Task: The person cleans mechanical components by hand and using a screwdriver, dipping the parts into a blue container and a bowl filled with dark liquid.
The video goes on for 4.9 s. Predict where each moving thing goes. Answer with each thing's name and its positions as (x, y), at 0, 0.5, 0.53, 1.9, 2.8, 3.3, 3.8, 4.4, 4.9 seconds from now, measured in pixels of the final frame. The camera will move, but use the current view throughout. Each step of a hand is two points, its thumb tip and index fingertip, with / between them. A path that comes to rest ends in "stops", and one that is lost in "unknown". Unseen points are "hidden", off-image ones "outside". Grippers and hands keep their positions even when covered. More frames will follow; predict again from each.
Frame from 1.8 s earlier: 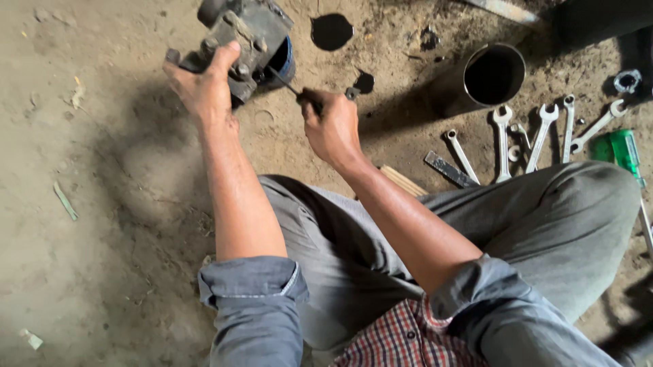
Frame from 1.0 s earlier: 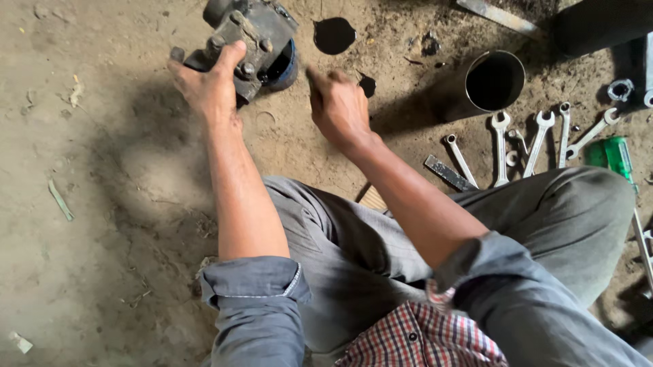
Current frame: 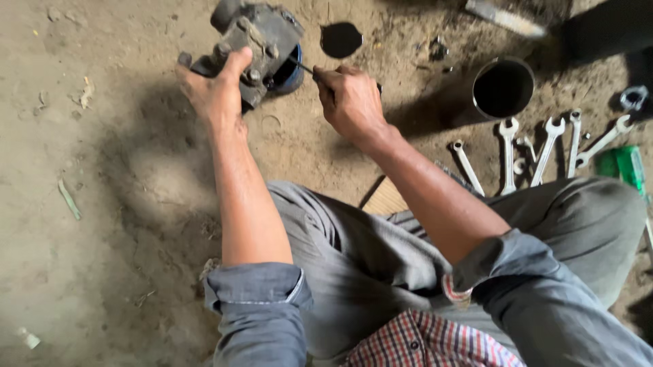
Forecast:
right hand: (323, 80)/(316, 65) (316, 77)/(310, 67) (315, 77)/(310, 66) (326, 79)/(317, 69) (323, 84)/(314, 74) (318, 75)/(315, 54) (308, 82)/(304, 74) (302, 72)/(296, 71) (309, 87)/(307, 83)

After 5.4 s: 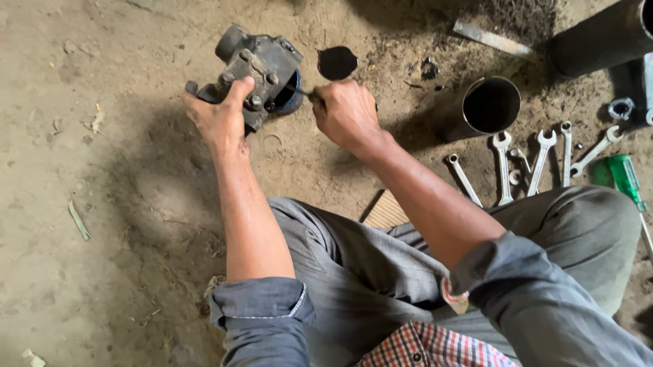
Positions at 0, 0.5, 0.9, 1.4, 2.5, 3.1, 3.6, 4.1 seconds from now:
right hand: (320, 96)/(322, 100) (321, 103)/(324, 106) (320, 106)/(323, 108) (319, 103)/(322, 103) (325, 110)/(324, 108) (311, 97)/(309, 85) (321, 97)/(317, 84) (306, 102)/(303, 94)

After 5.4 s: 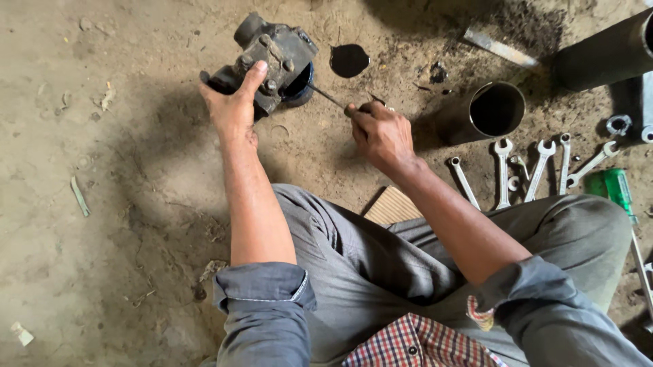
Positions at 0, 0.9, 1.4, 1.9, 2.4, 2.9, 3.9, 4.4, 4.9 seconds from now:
grey metal gearbox housing: (271, 61) (272, 57) (269, 60) (267, 56) (265, 62) (269, 65) (261, 59) (262, 64) (259, 65)
small green-handled screwdriver: (343, 107) (337, 109) (346, 116) (332, 112) (341, 120) (344, 125) (338, 81) stops
right hand: (354, 119)/(349, 109) (348, 128)/(337, 114) (360, 127)/(360, 115) (343, 118)/(342, 114) (353, 127)/(354, 119) (357, 130)/(357, 126) (344, 100)/(340, 84) (343, 98)/(338, 83) (339, 94)/(336, 83)

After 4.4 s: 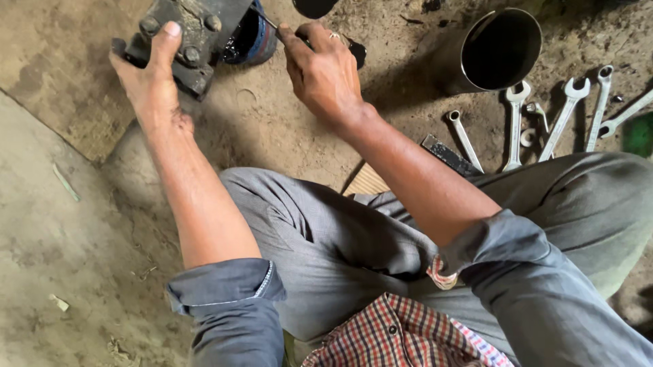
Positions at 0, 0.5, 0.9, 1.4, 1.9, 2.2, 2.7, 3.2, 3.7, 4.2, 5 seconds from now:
grey metal gearbox housing: (190, 29) (188, 31) (189, 33) (188, 39) (190, 34) (195, 40) (201, 31) (195, 39) (193, 40) (191, 39) (189, 53)
small green-handled screwdriver: (276, 29) (275, 32) (275, 41) (274, 29) (251, 31) (256, 42) (280, 82) (274, 64) (261, 68) (281, 62) (302, 69)
right hand: (291, 57)/(280, 38) (285, 53)/(278, 38) (286, 55)/(280, 40) (285, 50)/(274, 28) (276, 48)/(259, 32) (281, 63)/(267, 43) (288, 94)/(281, 81) (274, 74)/(276, 66) (272, 78)/(268, 72) (294, 77)/(285, 59) (311, 75)/(307, 63)

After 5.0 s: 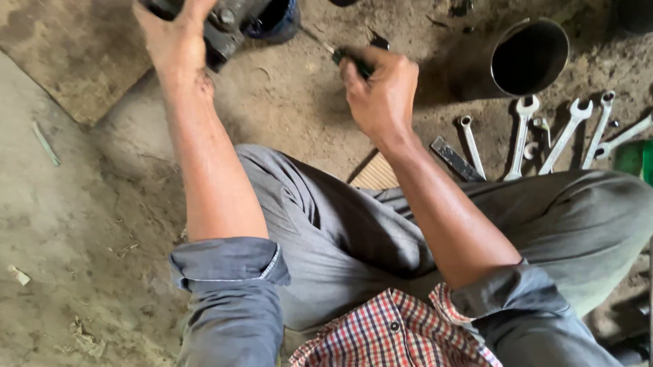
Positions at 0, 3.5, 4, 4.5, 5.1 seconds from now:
grey metal gearbox housing: (216, 15) (225, 17) (228, 13) (229, 9) (231, 5)
small green-handled screwdriver: (336, 53) (301, 14) (299, 15) (301, 32) (305, 15)
right hand: (344, 61)/(342, 47) (304, 27)/(294, 11) (307, 27)/(303, 14) (309, 45)/(302, 27) (312, 42)/(312, 15)

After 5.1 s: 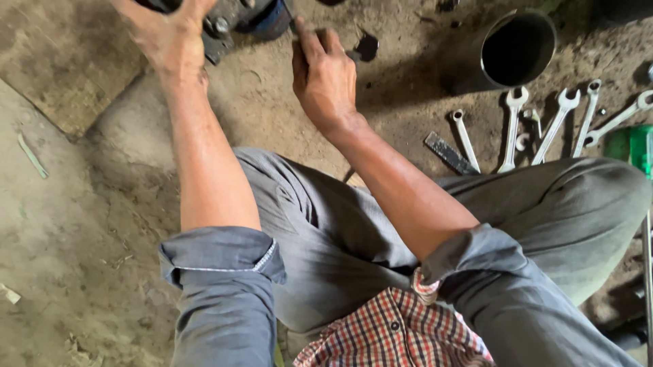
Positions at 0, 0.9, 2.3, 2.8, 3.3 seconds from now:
right hand: (300, 49)/(299, 23) (305, 58)/(302, 17) (294, 46)/(284, 22) stops

